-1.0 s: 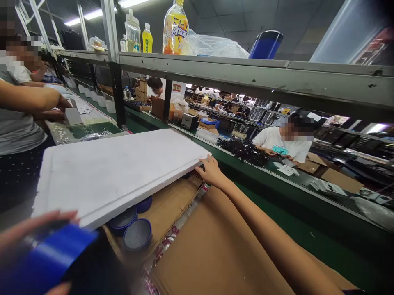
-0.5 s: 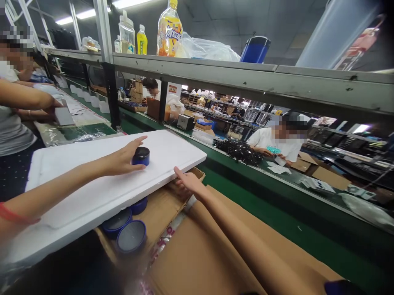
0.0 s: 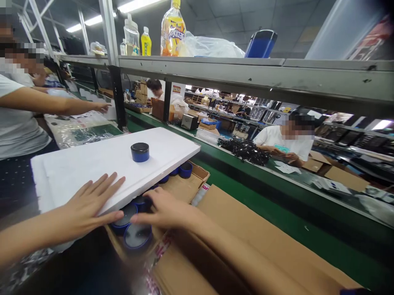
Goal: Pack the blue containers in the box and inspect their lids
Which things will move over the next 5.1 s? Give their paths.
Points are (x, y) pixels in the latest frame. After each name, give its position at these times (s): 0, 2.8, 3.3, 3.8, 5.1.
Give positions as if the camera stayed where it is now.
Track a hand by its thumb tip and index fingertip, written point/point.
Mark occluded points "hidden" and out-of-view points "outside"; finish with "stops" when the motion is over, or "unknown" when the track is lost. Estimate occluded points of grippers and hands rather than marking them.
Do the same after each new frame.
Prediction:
white foam board: (111, 170) (256, 171) stops
blue container with black lid: (138, 237) outside outside outside outside
right hand: (131, 225)/(141, 199) outside/(293, 269) outside/(319, 272) outside/(329, 269) outside/(328, 273)

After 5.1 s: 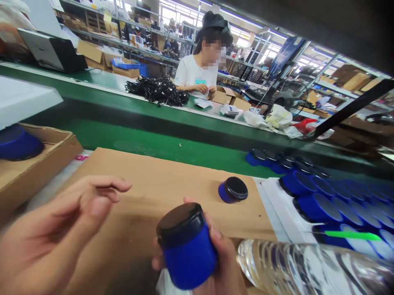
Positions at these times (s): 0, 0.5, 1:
blue container with black lid: (186, 245) (173, 245) (171, 237)
right hand: (211, 228)/(188, 203) (203, 225)/(187, 197) (156, 277)/(192, 207)

